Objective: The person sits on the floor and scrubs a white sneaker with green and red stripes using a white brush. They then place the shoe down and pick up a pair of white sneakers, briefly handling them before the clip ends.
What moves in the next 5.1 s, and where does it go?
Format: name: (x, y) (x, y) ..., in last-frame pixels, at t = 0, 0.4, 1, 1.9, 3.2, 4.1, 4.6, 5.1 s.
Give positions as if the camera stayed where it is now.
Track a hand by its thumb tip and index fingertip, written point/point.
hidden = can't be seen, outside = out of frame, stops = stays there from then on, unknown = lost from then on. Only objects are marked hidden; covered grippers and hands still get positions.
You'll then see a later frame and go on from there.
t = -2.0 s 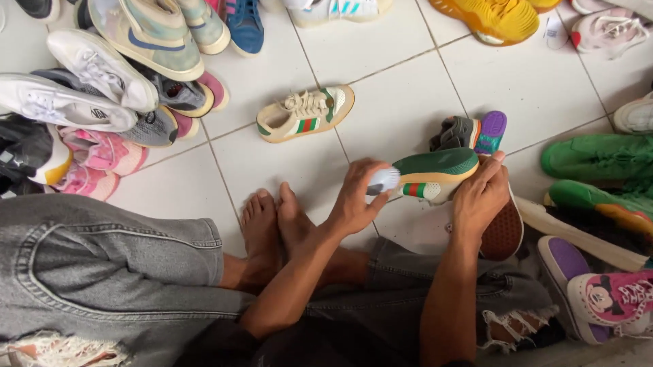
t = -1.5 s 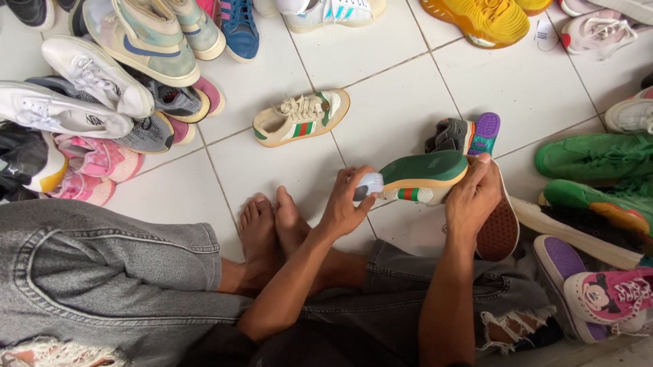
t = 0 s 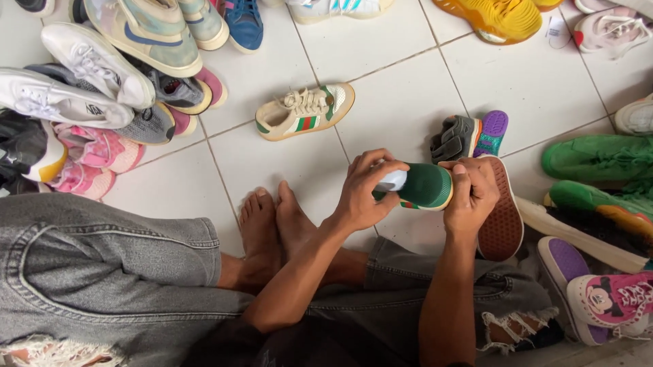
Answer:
white scrubbing brush: (391, 179) (390, 175) (360, 187) (390, 168) (409, 183) (390, 174) (408, 178) (375, 174)
cream sneaker with green and red stripes: (420, 187) (421, 186) (415, 186) (419, 176) (411, 194) (399, 197) (425, 182) (402, 183)
left hand: (394, 193)/(407, 165) (397, 188)/(401, 155) (368, 170)/(348, 163) (400, 176)/(384, 140) (415, 201)/(428, 171) (384, 197)/(413, 162) (419, 187)/(417, 157) (382, 161)/(375, 144)
right hand: (459, 162)/(442, 165) (453, 164)/(439, 166) (458, 165)/(441, 163) (450, 168)/(429, 143) (449, 178)/(419, 158) (436, 187)/(386, 161) (458, 171)/(424, 154) (447, 170)/(416, 155)

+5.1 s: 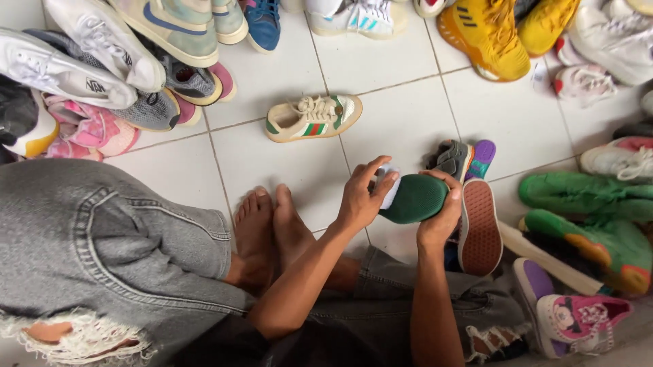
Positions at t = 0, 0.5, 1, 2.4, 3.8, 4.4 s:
white scrubbing brush: (386, 187) (389, 193) (408, 196) (418, 203) (410, 198) (394, 199)
cream sneaker with green and red stripes: (414, 198) (415, 197) (430, 196) stops
left hand: (395, 175)/(388, 158) (401, 182)/(391, 162) (419, 186)/(414, 166) (430, 197)/(429, 175) (418, 187)/(415, 169) (407, 190)/(402, 171)
right hand: (459, 191)/(430, 174) (449, 186)/(427, 173) (460, 185)/(435, 172) (458, 189)/(431, 175) (465, 186)/(436, 171) (473, 184)/(445, 171)

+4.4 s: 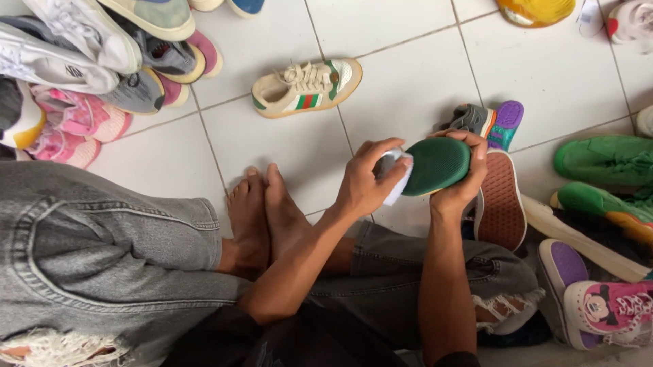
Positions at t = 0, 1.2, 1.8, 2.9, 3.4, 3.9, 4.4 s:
white scrubbing brush: (394, 173) (386, 179) (393, 174) (403, 165) (377, 172) (383, 172) (378, 175)
cream sneaker with green and red stripes: (434, 166) (435, 161) (434, 163) (422, 173) (415, 176) (426, 167) (426, 165)
left hand: (408, 162)/(403, 140) (398, 171)/(397, 153) (403, 166)/(402, 146) (416, 155)/(412, 129) (382, 150)/(380, 137) (392, 157)/(388, 142) (387, 160)/(384, 143)
right hand: (485, 152)/(451, 137) (488, 144)/(456, 131) (484, 147)/(451, 133) (455, 160)/(428, 144) (458, 161)/(426, 147) (476, 154)/(442, 140) (478, 149)/(445, 134)

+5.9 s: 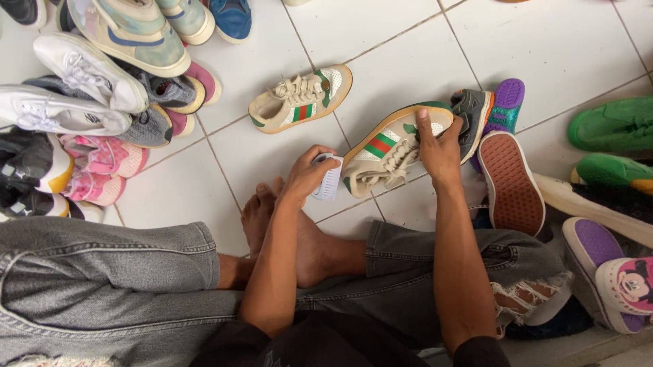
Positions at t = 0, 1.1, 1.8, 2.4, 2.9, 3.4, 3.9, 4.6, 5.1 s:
white scrubbing brush: (326, 176) (239, 108) (254, 143) (266, 138) (362, 198) (369, 201) stops
cream sneaker with green and red stripes: (396, 148) (291, 44) (261, 69) (252, 69) stops
cream sneaker with green and red stripes: (301, 99) (301, 99) (298, 93) (286, 86) stops
pink canvas shoe with brown sole: (511, 183) (511, 183) (511, 183) (511, 183) (510, 176) (587, 167) (594, 161) (576, 129) (546, 135)
left hand: (340, 162)/(335, 155) (244, 73)/(244, 68) (257, 111)/(249, 112) (255, 88)/(224, 80) (367, 167)/(370, 166) (377, 172)/(378, 169) stops
right hand: (424, 106)/(446, 114) (425, 111)/(419, 119) (387, 146)/(391, 149) (406, 163)/(412, 154) (478, 178)/(517, 159) (624, 175)/(632, 138) (601, 158)/outside (541, 144)/(606, 165) (513, 180)/(557, 160)

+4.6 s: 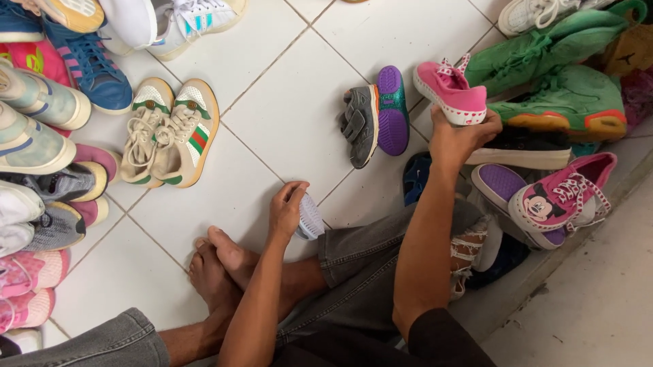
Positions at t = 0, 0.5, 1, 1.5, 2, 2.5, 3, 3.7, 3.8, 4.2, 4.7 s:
pink canvas shoe with brown sole: (450, 92) (429, 104) (424, 85) stops
pink Minnie Mouse shoe: (561, 194) (561, 194) (561, 194) (561, 194) (561, 194) (565, 151) (522, 156) stops
grey slip-on shoe with purple sole: (505, 194) (505, 194) (505, 194) (505, 194) (505, 194) (509, 182) (471, 173) stops
black shoe with cream sole: (518, 152) (518, 152) (503, 150) (492, 152) (446, 145) stops
white lace-up sneaker: hidden hidden hidden (586, 212) (586, 212) (586, 212) (586, 212) (522, 213) (520, 210) (523, 211) (538, 209)
right hand: (432, 112)/(484, 113) (420, 151)/(449, 121) (446, 124)/(458, 112) (427, 137)/(431, 130) (529, 241)/(548, 250) (562, 218)/(600, 179) (549, 233)/(547, 228) (508, 225)/(545, 215) (510, 223)/(547, 211) (511, 188)/(531, 209) (549, 212)/(601, 238)

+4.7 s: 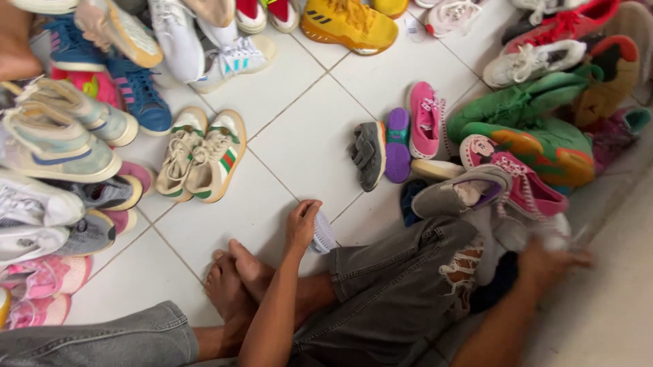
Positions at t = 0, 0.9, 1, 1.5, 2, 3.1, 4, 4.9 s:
white scrubbing brush: (321, 232) (285, 251) (283, 245) (289, 238) (293, 236) (304, 242) (301, 253) (261, 201)
white lace-up sneaker: (531, 231) (347, 207) (342, 199) (298, 177) (302, 175) (330, 159) stops
white lace-up sneaker: (487, 245) (487, 245) (487, 245) (492, 242) (539, 210) (285, 170) (293, 181) (297, 185)
left hand: (318, 203)/(323, 208) (304, 220)/(309, 212) (301, 211)/(305, 208) (288, 207)/(289, 215) (294, 205)/(295, 207) (304, 213)/(298, 208) (313, 219)/(303, 215) (266, 204)/(260, 205)
right hand: (541, 234)/(588, 258) (378, 185)/(382, 184) (388, 191)/(394, 188) (476, 264)/(499, 262) (557, 209)/(572, 192) (306, 200)/(306, 189) (310, 193)/(309, 169) (311, 184)/(320, 161)

